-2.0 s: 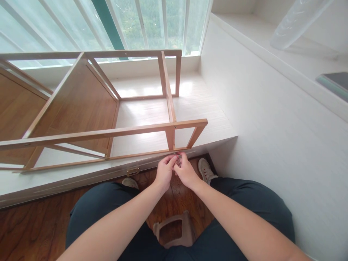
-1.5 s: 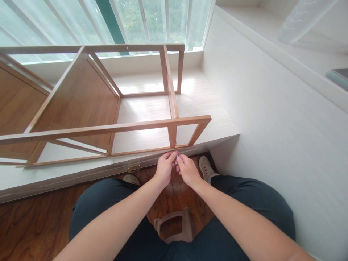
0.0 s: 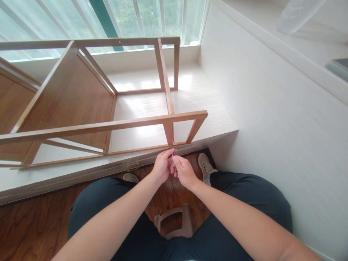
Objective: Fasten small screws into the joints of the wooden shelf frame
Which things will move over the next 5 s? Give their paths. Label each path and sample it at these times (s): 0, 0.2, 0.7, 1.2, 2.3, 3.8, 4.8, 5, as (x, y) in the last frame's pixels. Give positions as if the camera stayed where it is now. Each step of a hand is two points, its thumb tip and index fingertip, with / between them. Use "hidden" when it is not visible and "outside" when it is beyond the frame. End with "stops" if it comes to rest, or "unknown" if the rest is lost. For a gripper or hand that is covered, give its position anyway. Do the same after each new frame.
left hand: (175, 149)/(177, 151) (175, 149)/(177, 151) (177, 150)/(177, 151) (177, 150)/(177, 151) (176, 150)/(177, 151) (178, 148)/(172, 159) (178, 149)/(175, 155) (179, 149)/(174, 155)
right hand: (173, 157)/(172, 167) (175, 156)/(173, 163) (172, 161)/(173, 164) (175, 159)/(176, 161) (176, 155)/(173, 163) (175, 157)/(174, 162) (173, 160)/(176, 165) (173, 160)/(176, 164)

